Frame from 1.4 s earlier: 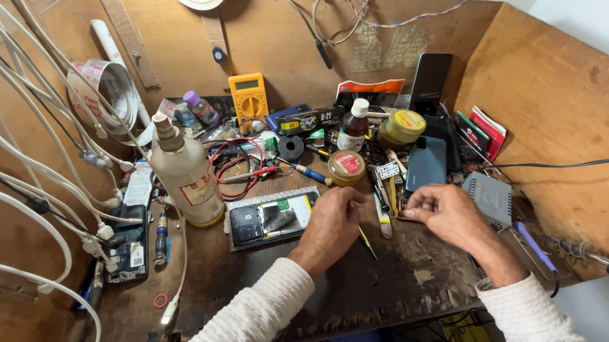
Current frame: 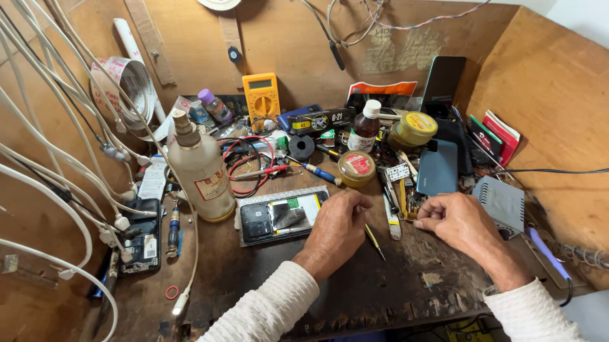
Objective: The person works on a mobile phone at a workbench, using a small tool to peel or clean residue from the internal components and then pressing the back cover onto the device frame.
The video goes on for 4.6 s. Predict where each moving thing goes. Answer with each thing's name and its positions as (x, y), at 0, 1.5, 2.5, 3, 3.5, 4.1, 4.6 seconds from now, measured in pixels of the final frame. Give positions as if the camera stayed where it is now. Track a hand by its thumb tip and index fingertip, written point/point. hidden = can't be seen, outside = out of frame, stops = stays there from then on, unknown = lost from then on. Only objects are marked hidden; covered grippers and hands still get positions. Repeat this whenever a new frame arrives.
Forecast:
thin yellow-green screwdriver: (374, 240) (374, 240) (374, 240) (390, 215) (379, 202) (382, 198) (382, 198)
left hand: (362, 211)/(364, 205) (366, 205)/(360, 208) (332, 193)/(323, 200) (329, 193)/(322, 202) (329, 195)/(321, 202) (332, 194)/(324, 201) (337, 196)/(331, 203)
right hand: (419, 225)/(425, 221) (386, 215)/(388, 212) (376, 223)/(388, 229) (400, 219)/(405, 222) (376, 203)/(390, 204) (373, 226)/(383, 228) (415, 213)/(422, 214)

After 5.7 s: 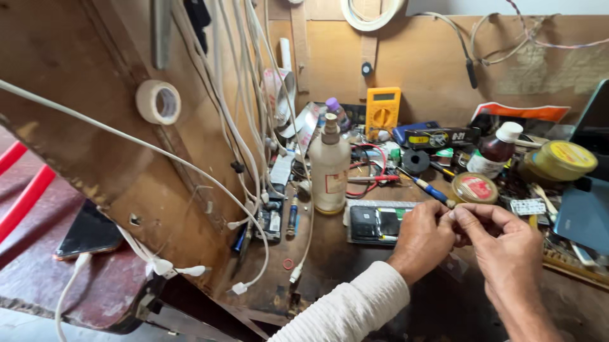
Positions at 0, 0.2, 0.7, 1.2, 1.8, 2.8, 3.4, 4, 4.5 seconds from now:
blue-framed smartphone without back cover: (388, 224) (388, 224) (394, 223) (394, 224) (406, 187) (391, 185) (385, 188) (383, 192) (396, 201)
left hand: (453, 211)/(448, 221) (423, 207)/(426, 219) (380, 249)/(373, 197) (378, 257)/(365, 204) (403, 185)/(399, 191) (387, 182)/(392, 185) (380, 178)/(390, 184) (390, 198)/(390, 185) (399, 209)/(376, 168)
right hand: (461, 212)/(459, 207) (435, 209)/(435, 202) (432, 221)/(429, 218) (433, 230)/(432, 225) (430, 212)/(428, 207) (400, 214)/(401, 208) (404, 203)/(405, 198) (439, 206)/(441, 207) (489, 204)/(490, 208)

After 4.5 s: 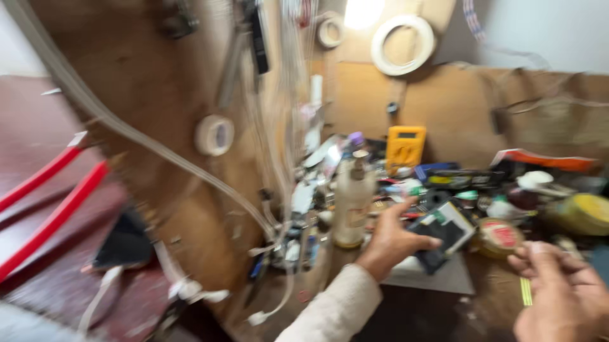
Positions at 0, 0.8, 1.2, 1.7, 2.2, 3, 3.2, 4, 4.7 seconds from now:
blue-framed smartphone without back cover: (440, 236) (418, 237) (419, 242) (417, 246) (417, 246) (419, 247) (420, 246) (424, 250) (425, 251)
left hand: (438, 243)/(415, 198) (410, 203)/(412, 202) (414, 208)/(420, 208) (415, 210)/(424, 211) (415, 210)/(426, 211) (416, 211)/(426, 212) (417, 211)/(425, 212) (420, 215)/(424, 214) (422, 221)/(422, 219)
right hand: (540, 248)/(541, 253) (511, 248)/(512, 245) (465, 224)/(466, 219) (447, 208)/(449, 203) (441, 205)/(444, 202) (441, 207)/(444, 204) (440, 208)/(442, 205) (477, 213)/(478, 212) (509, 285)/(517, 284)

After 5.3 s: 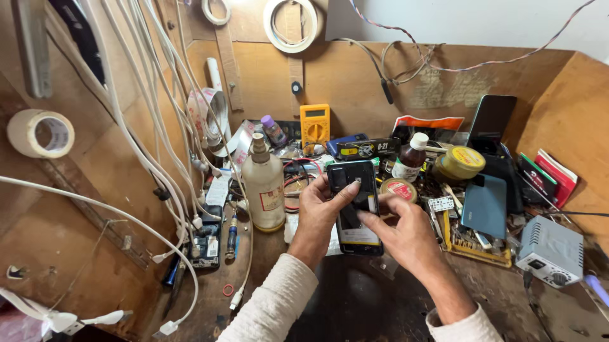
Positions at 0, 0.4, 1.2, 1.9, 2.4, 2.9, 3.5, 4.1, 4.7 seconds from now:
blue-framed smartphone without back cover: (355, 208) (354, 200) (333, 206) (341, 209) (343, 210) (339, 212) stops
tiny thin metal scraping tool: hidden hidden hidden hidden hidden hidden (360, 233) (365, 235) (384, 233)
left hand: (356, 186)/(353, 176) (301, 169)/(336, 178) (328, 197)/(329, 186) (334, 205)/(318, 193) (337, 203)/(318, 192) (335, 203)/(328, 188) stops
right hand: (362, 216)/(369, 208) (364, 209)/(369, 197) (361, 222)/(359, 225) (362, 231)/(368, 229) (366, 236)/(373, 234) (365, 236)/(371, 241) (364, 233)/(365, 245) (374, 237)/(373, 246) (396, 237)/(393, 242)

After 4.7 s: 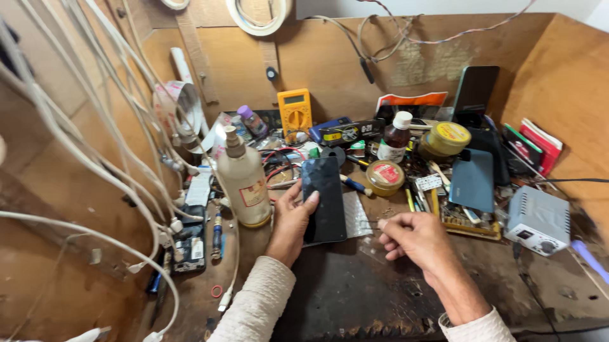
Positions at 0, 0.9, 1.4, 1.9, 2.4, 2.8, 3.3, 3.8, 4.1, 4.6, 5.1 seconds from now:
tiny thin metal scraping tool: (372, 221) (356, 226) (346, 229) (348, 229) (348, 230) (347, 227) (345, 223) (343, 220) (341, 213) (339, 201) (339, 191)
left hand: (318, 193)/(313, 177) (322, 183)/(323, 173) (325, 185)/(325, 176) (329, 186)/(325, 176) (330, 187)/(325, 173) (331, 188)/(326, 174) (328, 188)/(324, 176) (323, 189)/(321, 177) (324, 188)/(323, 176) stops
right hand: (384, 224)/(382, 229) (421, 228)/(420, 229) (350, 233)/(348, 231) (350, 236)/(351, 232) (351, 234)/(352, 232) (349, 232)/(351, 227) (347, 228)/(349, 221) (344, 224)/(345, 220) (343, 215)/(346, 213) (341, 205)/(345, 198) (342, 195)/(345, 191)

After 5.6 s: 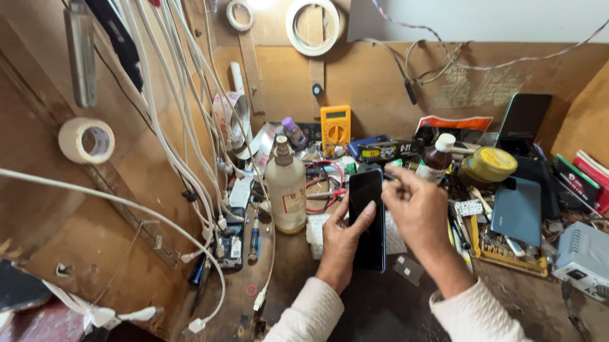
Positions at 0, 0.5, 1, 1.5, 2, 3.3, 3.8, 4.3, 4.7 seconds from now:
blue-framed smartphone without back cover: (367, 220) (367, 220) (370, 223) (382, 211) (384, 200) (381, 206) (383, 208) stops
tiny thin metal scraping tool: (378, 186) (379, 168) (383, 171) (405, 165) hidden hidden hidden hidden hidden
left hand: (372, 207)/(364, 188) (374, 209)/(367, 189) (376, 210)/(366, 189) (402, 211)/(381, 169) (401, 217)/(376, 155) (394, 231)/(373, 168) (394, 234)/(373, 168) (398, 235)/(381, 166) (397, 236)/(375, 162)
right hand: (386, 181)/(388, 169) (385, 172)/(382, 169) (387, 173)/(380, 173) (414, 170)/(403, 165) (411, 186)/(406, 172) (411, 204)/(401, 189) (408, 196)/(398, 188) (394, 178)/(386, 175) (389, 174)/(383, 172)

